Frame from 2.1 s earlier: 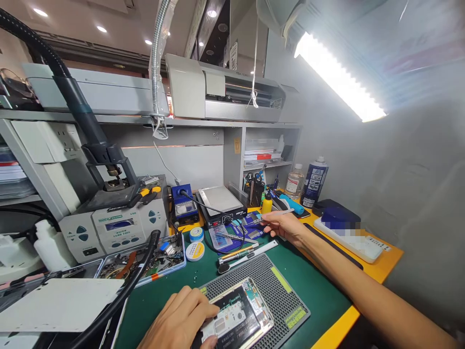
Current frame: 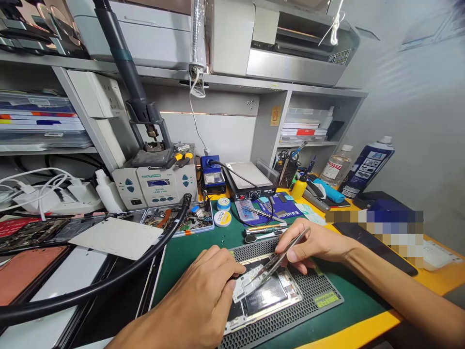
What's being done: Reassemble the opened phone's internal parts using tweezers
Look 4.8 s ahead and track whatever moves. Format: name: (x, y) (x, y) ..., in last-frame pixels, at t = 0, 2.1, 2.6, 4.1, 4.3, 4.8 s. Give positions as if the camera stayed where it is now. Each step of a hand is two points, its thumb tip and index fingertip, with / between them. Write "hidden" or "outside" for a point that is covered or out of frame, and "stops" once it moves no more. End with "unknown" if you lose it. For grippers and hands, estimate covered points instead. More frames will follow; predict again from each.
left hand: (231, 278)/(246, 280) (229, 276)/(245, 280) (225, 277)/(244, 279) (230, 298)/(247, 272) (227, 299)/(247, 275) (239, 308)/(248, 275)
right hand: (282, 256)/(274, 255) (290, 245)/(281, 250) stops

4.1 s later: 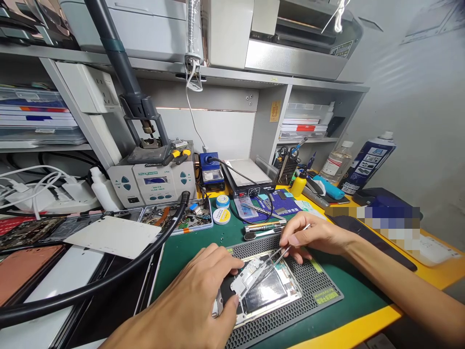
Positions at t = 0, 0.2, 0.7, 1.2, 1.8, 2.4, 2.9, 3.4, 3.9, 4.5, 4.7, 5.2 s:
left hand: (229, 296)/(246, 270) (226, 297)/(246, 273) (239, 306)/(247, 272) (230, 287)/(245, 271) (231, 292)/(246, 271) (227, 298)/(244, 269) (230, 299)/(245, 268) (234, 302)/(246, 269) (236, 301)/(246, 267) stops

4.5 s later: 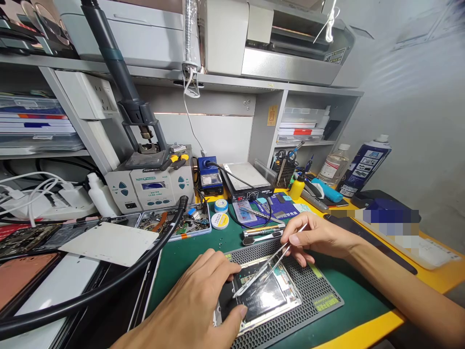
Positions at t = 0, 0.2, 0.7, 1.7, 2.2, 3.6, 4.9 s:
metal tweezers: (278, 256) (277, 256) (277, 255) (219, 234) (201, 230) (236, 225) (257, 224)
left hand: (230, 305)/(242, 275) (233, 305)/(243, 276) (233, 305)/(243, 277) (227, 246)/(229, 257) (201, 222)/(201, 220) (206, 235)/(223, 243) unknown
right hand: (288, 240)/(280, 243) (288, 238)/(279, 242) (287, 236)/(279, 239) (235, 246)/(236, 245) (234, 233)/(233, 226) (209, 221)/(210, 222) (238, 232)/(237, 233)

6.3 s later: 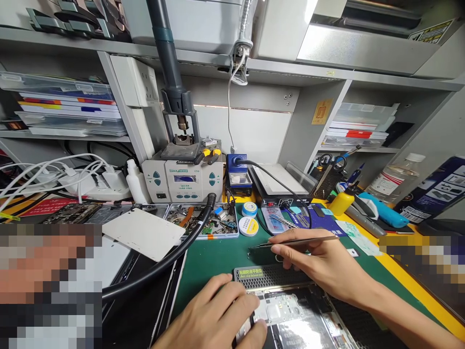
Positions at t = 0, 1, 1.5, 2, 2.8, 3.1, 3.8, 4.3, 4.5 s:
metal tweezers: (297, 241) (293, 238) (295, 237) (297, 244) (297, 242) (296, 242) (310, 240) (321, 267) (320, 268)
left hand: (255, 322)/(260, 316) (246, 323)/(258, 330) (248, 326)/(257, 330) (249, 327)/(257, 329) (248, 323)/(257, 329) (249, 321)/(256, 327) (251, 332)/(260, 331) (256, 339)/(260, 334) outside/(262, 330)
right hand: (271, 245)/(267, 245) (269, 241)/(267, 240) (272, 241)/(269, 241) (275, 247)/(268, 248) (274, 244)/(269, 246) (273, 244)/(268, 246) (290, 251)/(288, 250) (313, 297)/(304, 285) (311, 297)/(302, 284)

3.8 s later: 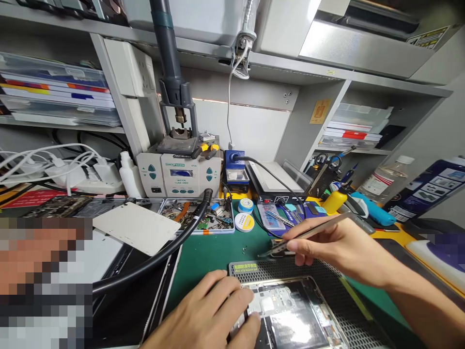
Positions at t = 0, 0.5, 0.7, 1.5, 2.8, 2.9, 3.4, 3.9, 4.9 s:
metal tweezers: (305, 236) (315, 262) (314, 262) (314, 265) (318, 266) (320, 265) (321, 264) (314, 269) (317, 268)
left hand: (245, 324)/(254, 324) (251, 331)/(254, 326) (258, 343)/(257, 323) outside/(256, 325) (260, 346)/(261, 323) outside/(260, 324) outside/(260, 328) outside/(254, 328) outside/(256, 323)
right hand: (286, 246)/(283, 245) (307, 290)/(298, 279) (305, 290)/(296, 278) (304, 290)/(295, 281) (301, 290)/(292, 280) (302, 290)/(294, 282) (307, 288)/(300, 281) (299, 294)/(292, 284) (301, 295)/(291, 284)

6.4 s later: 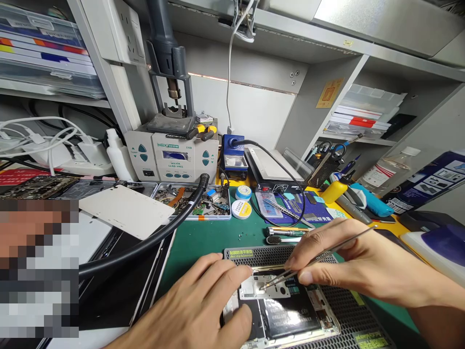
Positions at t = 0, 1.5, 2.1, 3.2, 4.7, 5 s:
metal tweezers: (319, 256) (325, 251) (319, 255) (319, 256) (315, 238) (303, 219)
right hand: (303, 295)/(290, 276) (306, 280)/(297, 271) (298, 279)/(291, 274) (299, 282)/(290, 275) (293, 254)/(289, 250) (280, 226)/(277, 225)

